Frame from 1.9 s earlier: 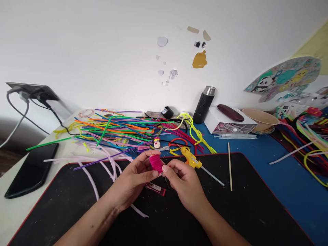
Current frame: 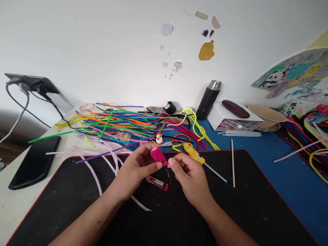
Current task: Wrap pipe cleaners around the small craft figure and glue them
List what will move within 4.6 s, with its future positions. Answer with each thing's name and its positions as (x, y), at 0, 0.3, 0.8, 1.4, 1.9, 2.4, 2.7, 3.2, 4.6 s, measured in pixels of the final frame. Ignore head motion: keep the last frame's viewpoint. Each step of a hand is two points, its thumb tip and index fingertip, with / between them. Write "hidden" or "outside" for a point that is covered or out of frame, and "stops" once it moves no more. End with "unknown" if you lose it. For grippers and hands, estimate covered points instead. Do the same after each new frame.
pink pipe-cleaner-wrapped craft figure: (158, 156) (156, 153) (151, 149) (148, 150) (148, 150) (144, 147) (143, 144) stops
yellow hot glue gun: (193, 154) (193, 154) (191, 156) (193, 156) (190, 158) (185, 156) (182, 152) (185, 139) (183, 156)
left hand: (164, 163)/(159, 149) (162, 160)/(157, 148) (156, 155)/(152, 144) (154, 156)/(151, 143) (154, 157)/(152, 142) (149, 155)/(149, 141) (148, 152)/(145, 137) (149, 150)/(143, 136) (148, 148)/(142, 136)
right hand: (169, 158)/(172, 171) (172, 156)/(172, 167) (192, 159)/(189, 170) (190, 165)/(198, 175) (191, 168)/(198, 176) (187, 168)/(190, 174) (181, 166)/(185, 175) (183, 146)/(176, 152) (176, 160)/(172, 168)

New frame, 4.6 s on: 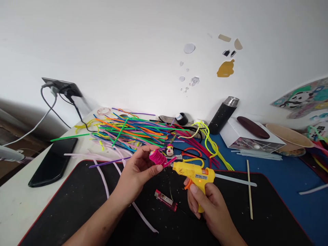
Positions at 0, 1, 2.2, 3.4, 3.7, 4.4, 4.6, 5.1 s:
yellow hot glue gun: (196, 175) (198, 174) (198, 179) (201, 181) (202, 180) (201, 181) (199, 181) (196, 181)
right hand: (190, 181)/(184, 187) (193, 179)/(183, 185) (190, 185)/(197, 210) (193, 186)/(202, 217) (193, 185)/(203, 217) (192, 187)/(202, 218) (191, 188)/(199, 215) (190, 187)/(198, 211)

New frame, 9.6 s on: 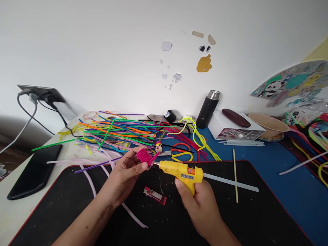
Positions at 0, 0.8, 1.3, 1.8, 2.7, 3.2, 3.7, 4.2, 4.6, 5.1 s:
pink pipe-cleaner-wrapped craft figure: (145, 156) (145, 156) (145, 156) (145, 157) (137, 150) (141, 155) (143, 160) (144, 162) (145, 164) (147, 163)
yellow hot glue gun: (183, 172) (182, 173) (184, 172) (184, 172) (186, 165) (195, 156) (192, 162) (191, 162) (189, 165) (191, 165)
left hand: (149, 162)/(146, 150) (149, 162)/(146, 149) (149, 162)/(145, 150) (149, 163)/(146, 150) (143, 154)/(136, 146) (145, 160)/(141, 147) (148, 168)/(145, 153) (150, 172)/(147, 154) (151, 174)/(148, 156) (154, 171)/(150, 156)
right hand: (176, 179)/(187, 201) (175, 179)/(182, 198) (176, 178)/(185, 198) (176, 178)/(185, 198) (178, 171)/(181, 187) (196, 156)/(188, 162) (194, 157)/(185, 172) (194, 158)/(184, 170) (188, 168)/(196, 188) (170, 163)/(169, 170)

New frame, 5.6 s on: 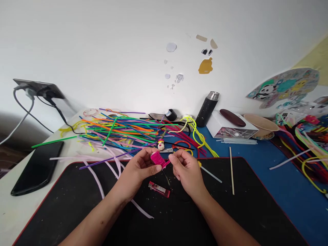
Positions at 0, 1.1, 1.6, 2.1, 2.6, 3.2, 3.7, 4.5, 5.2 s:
pink pipe-cleaner-wrapped craft figure: (158, 159) (161, 164) (162, 166) (164, 168) (164, 169) (164, 170) (165, 167) (169, 163) (165, 165)
left hand: (164, 167)/(160, 154) (166, 171)/(162, 156) (167, 174)/(162, 158) (167, 177)/(163, 160) (168, 177)/(164, 161) (169, 178)/(165, 162) (168, 174)/(166, 158) (168, 174)/(168, 155) (169, 173)/(163, 157)
right hand: (169, 153)/(173, 162) (172, 158)/(175, 168) (172, 158)/(176, 169) (173, 158)/(174, 170) (172, 159)/(172, 171) (172, 159)/(165, 173) (172, 158)/(169, 175) (176, 156)/(173, 172) (174, 159)/(170, 172)

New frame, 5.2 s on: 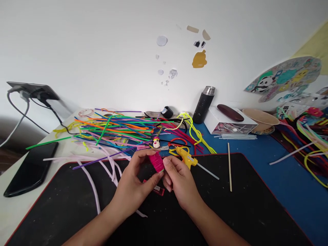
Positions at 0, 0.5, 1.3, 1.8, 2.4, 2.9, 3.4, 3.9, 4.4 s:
left hand: (161, 171)/(155, 154) (163, 171)/(156, 153) (160, 166)/(155, 150) (159, 168)/(157, 150) (158, 163)/(155, 149) (158, 164)/(156, 149) (159, 165)/(157, 149) (157, 164)/(155, 148) (159, 167)/(156, 150)

